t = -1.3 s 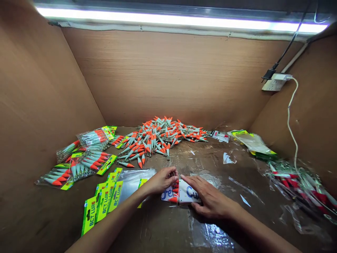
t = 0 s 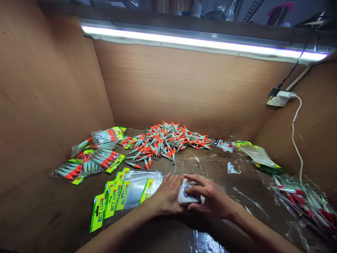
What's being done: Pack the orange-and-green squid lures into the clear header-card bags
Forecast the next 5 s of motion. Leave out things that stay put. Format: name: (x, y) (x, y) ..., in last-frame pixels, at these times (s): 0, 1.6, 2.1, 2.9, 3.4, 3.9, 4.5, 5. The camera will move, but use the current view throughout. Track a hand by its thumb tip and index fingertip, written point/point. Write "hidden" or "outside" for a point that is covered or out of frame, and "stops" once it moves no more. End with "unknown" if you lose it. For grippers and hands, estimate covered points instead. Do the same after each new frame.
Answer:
white card sleeve with blue lettering: (189, 192) (162, 155) (167, 157) (175, 160) (215, 143) (219, 157) stops
clear bag with yellow header card: (161, 193) (177, 172) (177, 175) (176, 180) (173, 179) (181, 180) stops
bunch of orange-and-green squid lures: hidden hidden hidden hidden (172, 175) (181, 176) (184, 176) (184, 177)
left hand: (189, 213)/(189, 181) (178, 170)/(179, 157) unknown
right hand: (192, 210)/(186, 195) (208, 154)/(206, 136) (184, 161)/(183, 135) (183, 158)/(180, 143) (217, 141)/(225, 129) (184, 177)/(184, 179) (188, 176)/(189, 176) (188, 176)/(188, 178)

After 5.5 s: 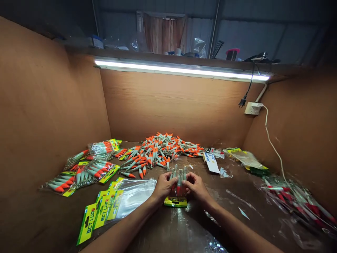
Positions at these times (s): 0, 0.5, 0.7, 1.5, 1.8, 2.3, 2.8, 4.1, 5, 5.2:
right hand: (182, 181)/(185, 181) (183, 179)/(186, 180) (183, 178)/(186, 179) (184, 168)/(178, 165) (184, 169)/(178, 168) (183, 169)/(178, 168) (183, 169)/(178, 168) (182, 170)/(178, 169) (184, 170)/(182, 170) (183, 171)/(180, 170)

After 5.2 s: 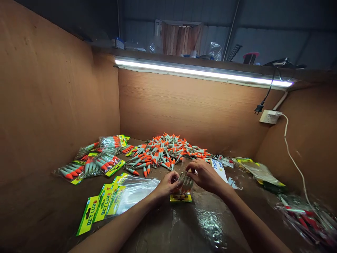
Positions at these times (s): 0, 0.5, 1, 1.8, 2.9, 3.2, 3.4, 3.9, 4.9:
clear bag with yellow header card: (182, 187) (181, 185) (179, 183) (187, 199) (195, 210) (194, 211) (194, 212) (193, 211) (196, 212)
bunch of orange-and-green squid lures: (184, 184) (182, 182) (178, 179) (188, 195) (196, 206) (195, 207) stops
left hand: (184, 182)/(178, 181) (185, 180)/(184, 178) (181, 174)/(180, 170) (191, 189)/(189, 185) (199, 200)/(196, 196) (196, 199)/(190, 196) (196, 199)/(189, 197) (196, 197)/(190, 196) (199, 201)/(193, 203)
right hand: (189, 173)/(186, 173) (188, 165)/(188, 154) (180, 172)/(183, 176) (199, 179)/(202, 181) (200, 185)/(200, 188) (201, 187)/(201, 190) (200, 186)/(200, 190) (201, 185)/(200, 188) (200, 188)/(200, 192)

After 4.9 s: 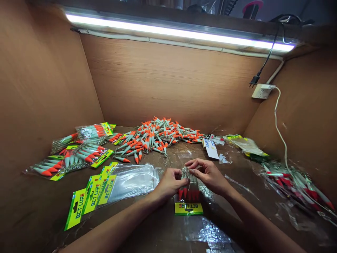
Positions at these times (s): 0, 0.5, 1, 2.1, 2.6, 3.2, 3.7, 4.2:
clear bag with yellow header card: (188, 191) (188, 190) (190, 192) (183, 179) (183, 179) (188, 188) (186, 188) (187, 191)
bunch of orange-and-green squid lures: (188, 188) (188, 186) (190, 189) (183, 176) (184, 175) (189, 185) (188, 186) (188, 189)
left hand: (191, 181)/(186, 183) (191, 182)/(185, 182) (192, 186)/(193, 182) (183, 169)/(182, 169) (184, 171)/(184, 172) (189, 178)/(185, 176) (188, 175)/(181, 176) (192, 184)/(188, 183)
right hand: (191, 169)/(192, 173) (192, 169)/(192, 172) (196, 162)/(195, 155) (188, 168)/(184, 170) (188, 168)/(186, 171) (193, 164)/(191, 165) stops

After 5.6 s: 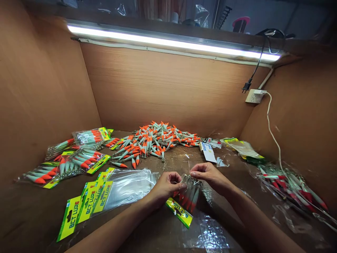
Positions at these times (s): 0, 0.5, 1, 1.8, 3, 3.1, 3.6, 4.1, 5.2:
clear bag with yellow header card: (186, 197) (184, 200) (180, 200) (178, 196) (184, 194) (185, 195) (185, 199) (186, 207) (184, 206)
bunch of orange-and-green squid lures: (188, 195) (186, 197) (181, 197) (179, 193) (183, 191) (185, 192) (185, 196) (186, 204) (183, 203)
thin clear adhesive backing strip: hidden hidden hidden (181, 157) (248, 138) hidden hidden hidden hidden
left hand: (188, 185)/(181, 185) (189, 191)/(188, 182) (184, 172)/(187, 169) (178, 167)/(181, 167) (177, 166)/(178, 163) (179, 167)/(180, 164) (181, 171)/(182, 171) (185, 193)/(186, 174) (181, 194)/(184, 173)
right hand: (191, 174)/(191, 176) (190, 170)/(189, 173) (192, 165)/(186, 166) (189, 152)/(187, 157) (255, 137)/(245, 139) (252, 141)/(243, 144) (186, 174)/(186, 175) (188, 181)/(186, 183) (207, 191)/(197, 182)

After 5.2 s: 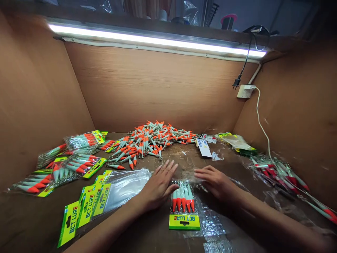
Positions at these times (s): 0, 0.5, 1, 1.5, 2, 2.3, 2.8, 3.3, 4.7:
white card sleeve with blue lettering: (203, 148) (208, 147) (178, 189) (177, 192) (173, 193) (163, 180) (154, 176) (130, 181) (89, 195)
clear bag with yellow header card: (183, 201) (165, 188) (125, 165) (86, 143) stops
bunch of orange-and-green squid lures: (183, 198) (163, 185) (124, 164) (84, 143) stops
orange-and-green squid lure: hidden hidden hidden hidden hidden (157, 137) (173, 173) hidden (101, 204)
left hand: (180, 189)/(181, 170) (152, 176)/(152, 165) unknown
right hand: (204, 185)/(194, 177) (213, 150)/(210, 144) (190, 180)/(185, 173) (133, 155)/(133, 158) (124, 150)/(125, 149) (156, 144)/(157, 146) (180, 174)/(178, 175) (148, 179)/(148, 182) (127, 167)/(130, 169)

